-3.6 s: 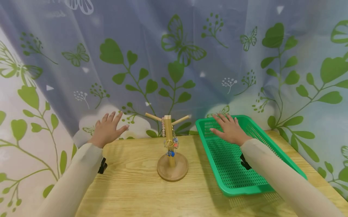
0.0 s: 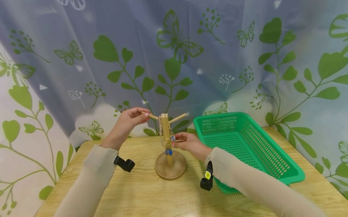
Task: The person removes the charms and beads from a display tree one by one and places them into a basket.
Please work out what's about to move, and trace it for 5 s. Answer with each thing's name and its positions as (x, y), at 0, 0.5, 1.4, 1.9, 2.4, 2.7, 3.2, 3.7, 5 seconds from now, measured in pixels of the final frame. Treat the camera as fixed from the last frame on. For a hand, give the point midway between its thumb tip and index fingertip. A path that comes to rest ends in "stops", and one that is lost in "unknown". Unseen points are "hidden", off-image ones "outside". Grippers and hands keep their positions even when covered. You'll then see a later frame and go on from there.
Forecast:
gray and pink charm keychain: (173, 139) (173, 139) (175, 138) (177, 134) (179, 130) (180, 128) (184, 126) (185, 124) (194, 114)
right hand: (172, 139) (172, 141) (174, 139) (177, 137) (178, 134) (180, 131) (183, 129) (185, 127) (192, 119)

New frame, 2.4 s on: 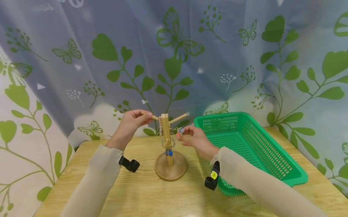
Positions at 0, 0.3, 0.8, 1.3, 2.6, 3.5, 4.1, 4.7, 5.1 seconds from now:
gray and pink charm keychain: (179, 131) (180, 128) (184, 126) (186, 124) (195, 114) (211, 119) (220, 127) (221, 133) (219, 138)
right hand: (178, 134) (180, 132) (183, 129) (186, 128) (193, 119) (208, 122) (216, 129) (218, 134) (216, 139)

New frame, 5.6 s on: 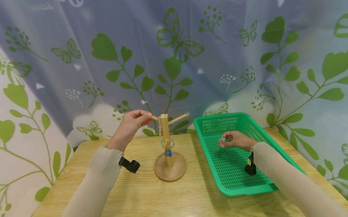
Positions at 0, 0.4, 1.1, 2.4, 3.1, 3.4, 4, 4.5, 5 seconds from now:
gray and pink charm keychain: (222, 142) (223, 147) (221, 158) stops
right hand: (219, 143) (221, 147) (222, 141) (194, 136) (182, 144) (176, 148) (170, 156) stops

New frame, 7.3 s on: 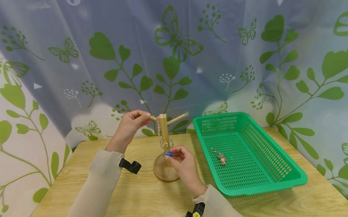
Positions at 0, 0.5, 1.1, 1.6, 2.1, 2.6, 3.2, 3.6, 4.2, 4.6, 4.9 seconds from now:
blue charm keychain: (169, 153) (169, 152) (169, 150) (168, 147) (169, 145) (181, 143) (206, 137) (217, 134) (227, 133) (228, 133) (229, 137)
left hand: (151, 114) (152, 115) (151, 115) (152, 115) (152, 115) (152, 114) (152, 119) (156, 120) (159, 120) (162, 120) (164, 120)
right hand: (168, 152) (168, 150) (168, 149) (168, 146) (169, 143) (182, 140) (202, 136) (212, 132) (221, 130) (223, 131) (223, 134)

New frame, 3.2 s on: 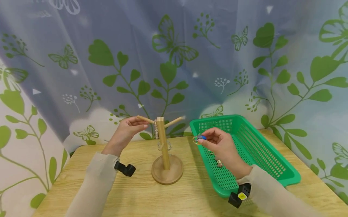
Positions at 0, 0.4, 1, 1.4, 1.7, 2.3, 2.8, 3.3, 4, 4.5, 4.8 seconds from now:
blue charm keychain: (200, 138) (211, 134) (222, 134) (223, 135) (224, 138) (222, 147) (221, 149) (224, 161) stops
left hand: (150, 122) (153, 123) (157, 123) (159, 123) (161, 123) (164, 124) (164, 125) (160, 126) (155, 128) (150, 128) (147, 129)
right hand: (199, 138) (208, 133) (217, 132) (219, 133) (219, 136) (217, 145) (216, 146) (217, 147) (216, 140) (212, 136) (209, 136)

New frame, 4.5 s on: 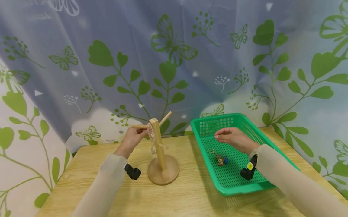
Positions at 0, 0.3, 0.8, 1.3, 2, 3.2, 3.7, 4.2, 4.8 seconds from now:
wooden display tree: (159, 151) (159, 149) (161, 150) (164, 150) (169, 151) (173, 153) stops
pink bead bracelet: (151, 132) (151, 131) (154, 132) (159, 132) (167, 133) (174, 134) stops
left hand: (150, 128) (148, 128) (147, 132) (148, 134) (151, 140) (158, 146) stops
right hand: (213, 135) (210, 135) (203, 137) (199, 139) (192, 138) (179, 132) (175, 133) (176, 132) (178, 128)

